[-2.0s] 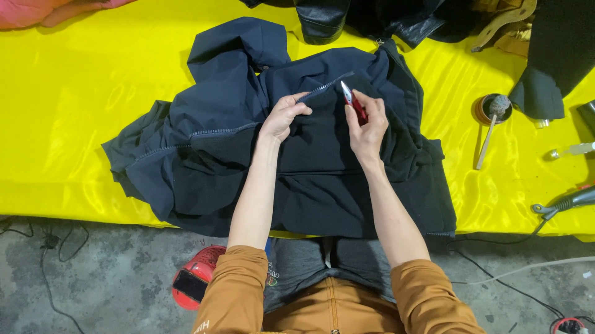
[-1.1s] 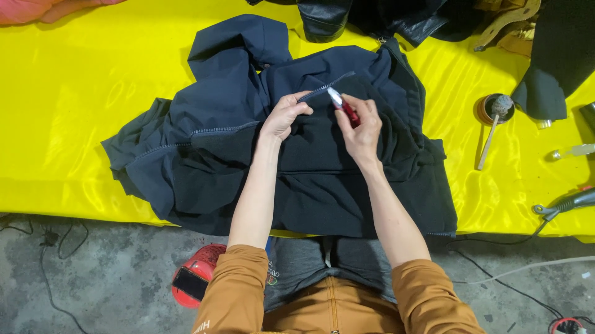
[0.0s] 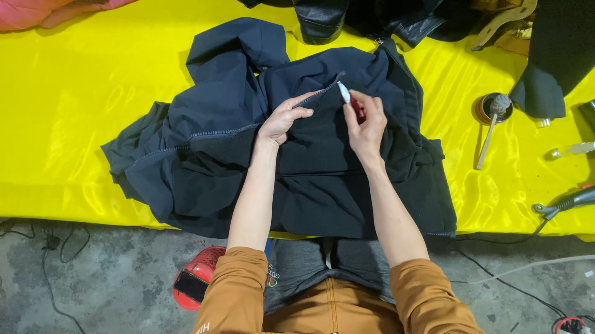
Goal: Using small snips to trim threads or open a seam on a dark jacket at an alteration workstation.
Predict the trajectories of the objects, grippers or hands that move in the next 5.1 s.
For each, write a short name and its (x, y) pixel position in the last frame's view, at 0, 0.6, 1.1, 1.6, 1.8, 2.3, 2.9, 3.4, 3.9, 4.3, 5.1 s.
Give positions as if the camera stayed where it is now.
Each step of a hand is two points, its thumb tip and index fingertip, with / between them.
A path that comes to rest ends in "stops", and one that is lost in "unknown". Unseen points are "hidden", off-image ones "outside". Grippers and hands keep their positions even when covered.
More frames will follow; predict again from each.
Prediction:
red-handled thread snips: (351, 100) (363, 96) (376, 92) (346, 101) (329, 108) (331, 103) (342, 99) (347, 97) (352, 97) (331, 106) (354, 95)
left hand: (313, 111)/(322, 93) (313, 112)/(322, 93) (362, 97)/(342, 94) (310, 89)/(316, 83) (305, 88)/(313, 83) (309, 87)/(318, 84) (311, 89)/(322, 86) (311, 91)/(321, 88) (305, 91)/(315, 90) (301, 82)/(322, 90) (299, 76)/(319, 87)
right hand: (345, 106)/(352, 91) (358, 100)/(367, 85) (371, 96)/(385, 83) (338, 106)/(348, 88) (321, 116)/(328, 98) (324, 112)/(331, 92) (335, 104)/(343, 88) (341, 102)/(347, 88) (346, 100)/(351, 87) (325, 113)/(333, 94) (349, 97)/(354, 84)

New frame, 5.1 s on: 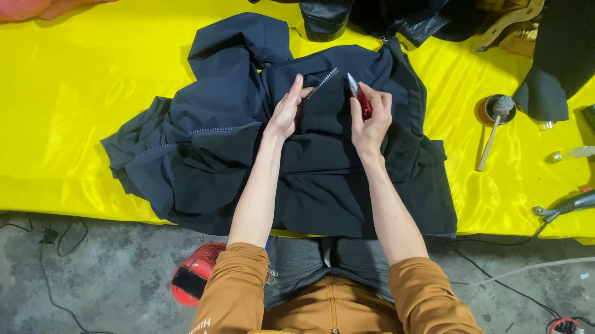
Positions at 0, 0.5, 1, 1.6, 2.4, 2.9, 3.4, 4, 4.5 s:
red-handled thread snips: (360, 96) (352, 97) (347, 99) (347, 98) (345, 99) (358, 94) (342, 102) (348, 99) (344, 102)
left hand: (305, 75)/(325, 86) (303, 77)/(322, 87) (304, 77)/(323, 86) (322, 100)/(328, 93) (310, 102)/(315, 94) (312, 102)/(317, 91) (311, 100)/(314, 90) stops
right hand: (354, 98)/(360, 84) (348, 101)/(355, 86) (343, 102)/(349, 88) (339, 105)/(350, 88) (338, 105)/(347, 89) (351, 99)/(364, 83) (334, 108)/(344, 90) (344, 104)/(349, 90) (338, 106)/(344, 93)

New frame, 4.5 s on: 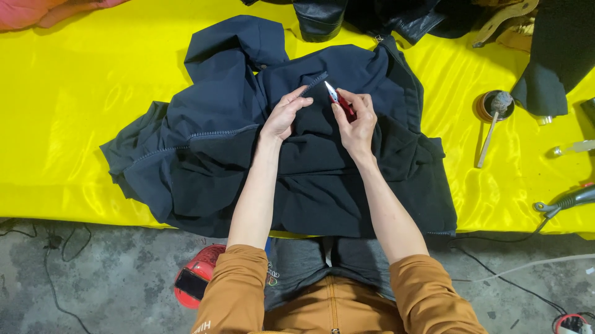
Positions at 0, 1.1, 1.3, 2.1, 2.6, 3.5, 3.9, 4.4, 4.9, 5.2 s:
red-handled thread snips: (340, 100) (334, 102) (349, 94) (337, 102) (342, 99) (334, 103) (334, 103) (340, 99) (397, 85) (413, 91)
left hand: (304, 100)/(306, 90) (316, 101)/(320, 90) (318, 101)/(323, 90) (314, 107)/(323, 89) (310, 105)/(318, 88) (300, 106)/(310, 85) (301, 107)/(310, 85) (296, 104)/(305, 80) (314, 105)/(317, 96) (303, 86)/(304, 76)
right hand: (334, 104)/(340, 90) (327, 108)/(336, 88) (344, 100)/(350, 85) (333, 105)/(338, 89) (338, 104)/(343, 89) (330, 109)/(333, 94) (330, 108)/(334, 91) (333, 105)/(340, 88) (392, 89)/(404, 77) (417, 91)/(423, 81)

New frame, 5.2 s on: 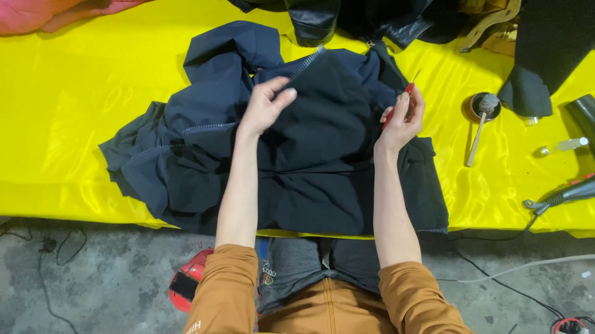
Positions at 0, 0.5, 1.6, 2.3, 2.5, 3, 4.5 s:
dark navy zip jacket: (296, 144) (280, 126) (256, 123) (289, 126) (298, 151) (296, 162) (300, 157)
red-handled thread snips: (403, 96) (385, 93) (353, 65) (456, 58) (449, 82) (344, 102) (356, 95)
left hand: (298, 90)/(299, 80) outside (116, 51)/(96, 35) (160, 87)/(146, 72) (210, 142)/(210, 126) (312, 147)/(305, 103) (323, 106)/(312, 79)
right hand: (407, 95)/(412, 86) (382, 94)/(388, 87) (335, 61)/(340, 49) (444, 63)/(436, 42) (440, 98)/(431, 80) (331, 106)/(326, 98) (352, 100)/(355, 94)

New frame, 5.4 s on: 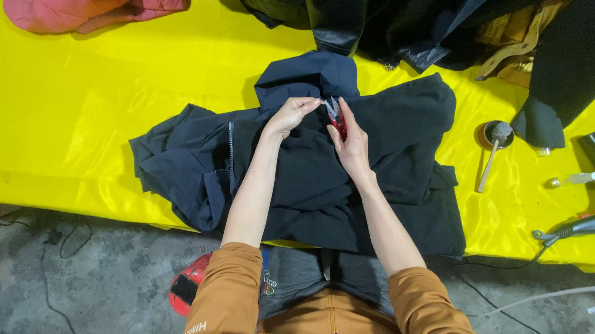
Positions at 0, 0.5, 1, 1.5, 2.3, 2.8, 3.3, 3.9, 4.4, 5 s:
red-handled thread snips: (337, 119) (333, 120) (333, 116) (337, 113) (330, 119) (334, 115) (351, 102) (344, 106) (358, 101) (366, 101)
left hand: (320, 100)/(324, 102) (318, 118)/(325, 107) (312, 115)/(321, 103) (307, 112)/(320, 97) (303, 111)/(317, 95) (299, 112)/(313, 96) (298, 111)/(312, 92) stops
right hand: (329, 126)/(340, 99) (327, 126)/(335, 107) (332, 124)/(335, 108) (336, 119)/(341, 103) (325, 125)/(331, 106) (329, 123)/(336, 103) (345, 110)/(356, 93) (340, 112)/(348, 97) (354, 105)/(364, 93) (361, 105)/(373, 93)

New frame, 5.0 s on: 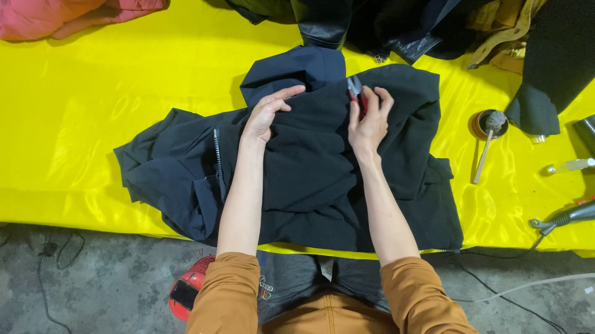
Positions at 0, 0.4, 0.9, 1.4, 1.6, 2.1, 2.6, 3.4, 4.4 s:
red-handled thread snips: (358, 96) (368, 94) (372, 91) (328, 105) (337, 99) (349, 97) (341, 99) (354, 96) (368, 68)
left hand: (285, 111)/(298, 87) (284, 110)/(298, 86) (283, 110)/(297, 86) (285, 109)/(297, 85) (284, 110)/(297, 86) (283, 109)/(296, 86) (282, 108)/(296, 86) (283, 108)/(296, 85) (286, 84)/(279, 81)
right hand: (353, 101)/(364, 88) (365, 98)/(372, 86) (367, 96)/(375, 85) (325, 111)/(329, 96) (333, 107)/(341, 91) (343, 102)/(353, 87) (337, 106)/(344, 91) (349, 101)/(358, 86) (361, 84)/(364, 68)

